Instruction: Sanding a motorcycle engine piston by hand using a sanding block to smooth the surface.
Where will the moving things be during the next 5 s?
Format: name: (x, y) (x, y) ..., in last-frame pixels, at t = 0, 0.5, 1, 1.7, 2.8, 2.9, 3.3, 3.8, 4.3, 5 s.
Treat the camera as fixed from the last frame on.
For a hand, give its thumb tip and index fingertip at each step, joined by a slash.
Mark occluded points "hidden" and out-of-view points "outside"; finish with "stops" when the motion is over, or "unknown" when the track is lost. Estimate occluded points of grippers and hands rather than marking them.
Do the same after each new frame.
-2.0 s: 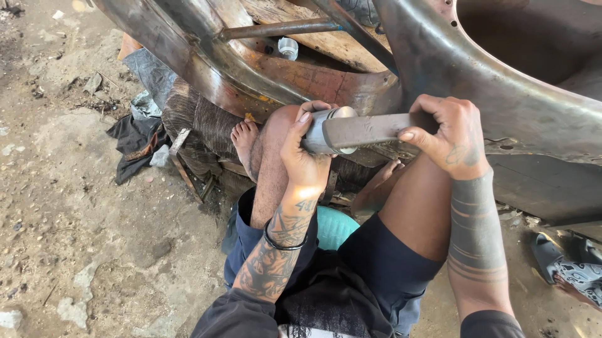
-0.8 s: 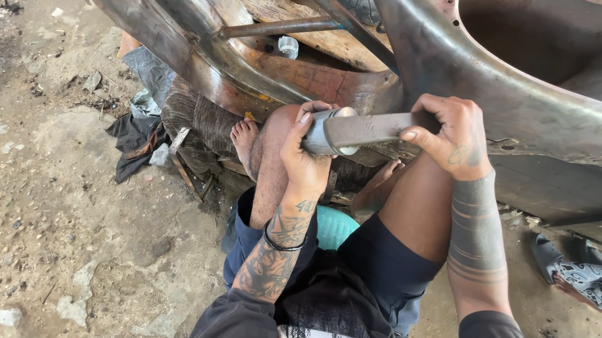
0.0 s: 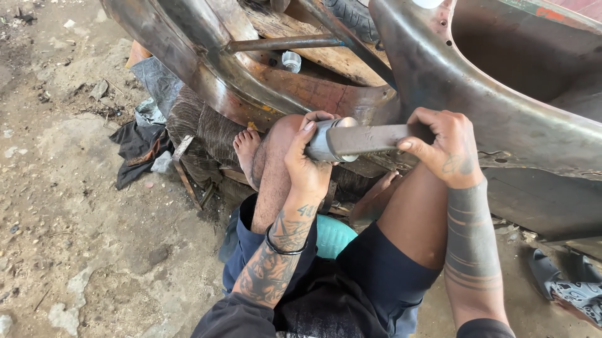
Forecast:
gray rectangular sanding block: (379, 138) (381, 133) (376, 141) (380, 133) (376, 139) (381, 131) (379, 136) (381, 129) (377, 135) (380, 125)
right hand: (394, 143)/(411, 136) (397, 138)/(415, 135) (391, 145)/(408, 138) (397, 137)/(413, 135) (399, 144)/(417, 142) (402, 135)/(420, 138) (395, 140)/(413, 134) (398, 132)/(415, 132) (392, 139)/(411, 136) (401, 133)/(416, 131)

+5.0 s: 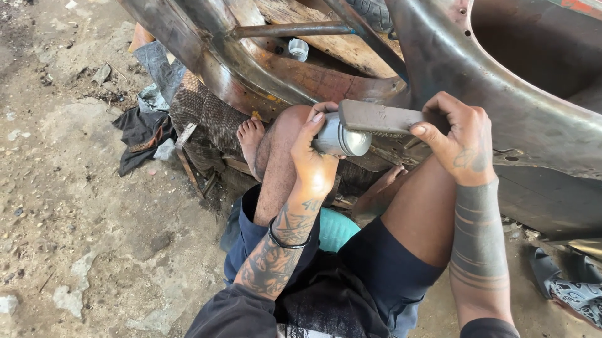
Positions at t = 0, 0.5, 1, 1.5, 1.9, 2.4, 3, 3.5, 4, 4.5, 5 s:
gray rectangular sanding block: (390, 119) (386, 132) (392, 123) (389, 129) (393, 122) (388, 134) (383, 135) (390, 123) (381, 135) (390, 125) (384, 133)
right hand: (413, 129)/(428, 127) (409, 139)/(422, 130) (415, 130)/(428, 128) (412, 138)/(424, 130) (415, 130)/(428, 128) (410, 141)/(423, 131) (407, 143)/(421, 128) (413, 130)/(426, 125) (406, 142)/(419, 129) (413, 132)/(425, 127) (408, 139)/(421, 131)

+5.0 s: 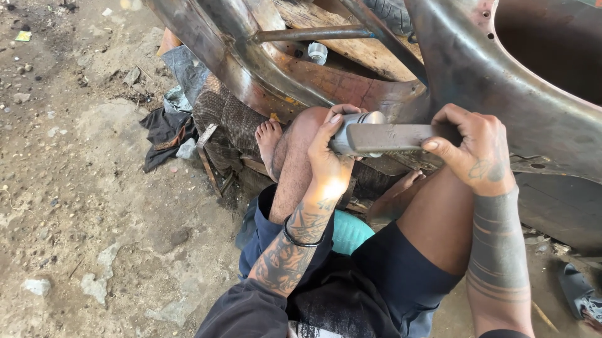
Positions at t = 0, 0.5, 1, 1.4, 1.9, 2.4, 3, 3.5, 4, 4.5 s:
silver metal piston: (352, 131) (352, 134) (353, 136) (352, 135) (353, 136) (351, 134) (313, 137) (356, 203) (374, 206) (363, 245)
gray rectangular sanding block: (401, 137) (401, 135) (405, 132) (403, 134) (405, 131) (402, 134) (499, 143) (527, 194) (519, 190) (547, 188)
left hand: (339, 119)/(354, 114) (339, 118)/(356, 114) (338, 119)/(356, 115) (338, 118)/(355, 115) (338, 119)/(355, 114) (335, 118)/(352, 113) (329, 134)/(308, 113) (332, 179)/(356, 180) (365, 186)/(382, 187) (344, 217)/(372, 218)
right hand: (425, 143)/(439, 136) (427, 142)/(441, 135) (431, 139)/(442, 134) (429, 141)/(440, 135) (431, 138)/(442, 134) (428, 141)/(440, 136) (521, 186)/(515, 170) (542, 215)/(545, 204) (536, 211)/(533, 195) (561, 221)/(542, 195)

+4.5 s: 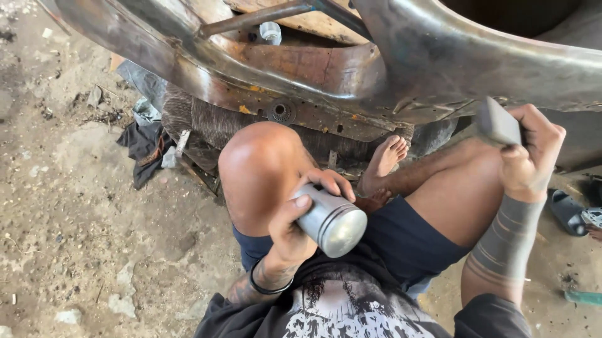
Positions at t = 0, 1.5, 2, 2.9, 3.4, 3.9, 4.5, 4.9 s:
silver metal piston: (328, 222) (354, 121) (361, 100) (335, 169) (322, 174) (302, 178) (309, 173) (302, 170)
gray rectangular sanding block: (500, 125) (388, 156) (391, 143) (351, 187) (371, 173) (321, 172) (314, 182) (334, 199)
left hand: (306, 201)/(334, 195) (344, 98)/(356, 106) (353, 75)/(371, 83) (328, 148)/(339, 150) (310, 150)/(328, 155) (295, 156)/(301, 163) (293, 156)/(307, 161) (289, 145)/(309, 157)
right hand: (512, 155)/(500, 132) (400, 175)/(423, 150) (399, 157)/(423, 135) (365, 204)/(388, 181) (385, 192)/(395, 176) (335, 186)/(348, 172) (331, 198)/(342, 180) (352, 210)/(344, 195)

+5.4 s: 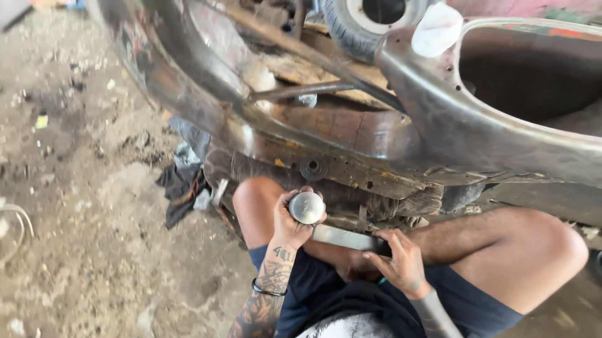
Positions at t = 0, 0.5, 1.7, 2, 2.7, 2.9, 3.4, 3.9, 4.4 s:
silver metal piston: (306, 207) (304, 205) (319, 214) (310, 222) (349, 207) (354, 214) (350, 215) (359, 227) (355, 226)
gray rectangular sanding block: (350, 239) (351, 227) (334, 200) (325, 219) (377, 201) (386, 205) (390, 209) (385, 219) (382, 228)
left hand: (296, 190)/(308, 192) (295, 195)/(299, 201) (307, 200)/(312, 201) (303, 198)/(306, 206) (345, 186)/(351, 193) (350, 194)/(356, 199) (344, 196)/(344, 202) (354, 209)/(354, 214) (353, 209)/(354, 213)
right hand: (366, 254)/(377, 234) (372, 241)/(378, 219) (350, 211)/(355, 191) (343, 230)/(345, 206) (386, 216)/(390, 194) (383, 213)/(387, 196) (389, 216)/(385, 200) (383, 226)/(382, 207) (380, 235)/(375, 217)

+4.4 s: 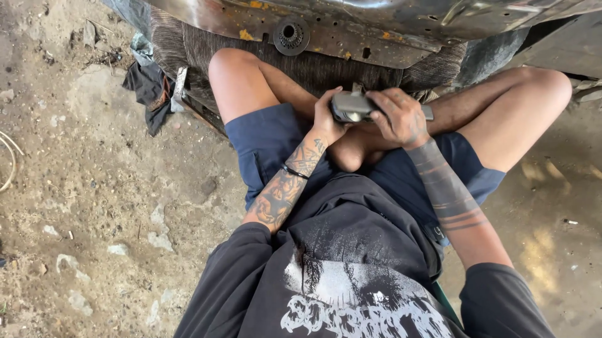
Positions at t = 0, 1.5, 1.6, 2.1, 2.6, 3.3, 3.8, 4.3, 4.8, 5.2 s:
right hand: (371, 115)/(367, 92) (367, 109)/(374, 88) (369, 110)/(376, 88) (368, 108)/(374, 89) (366, 114)/(371, 94) (367, 117)/(372, 97) (370, 112)/(378, 94) (371, 109)/(380, 90) (368, 118)/(377, 97) (371, 113)/(378, 94)

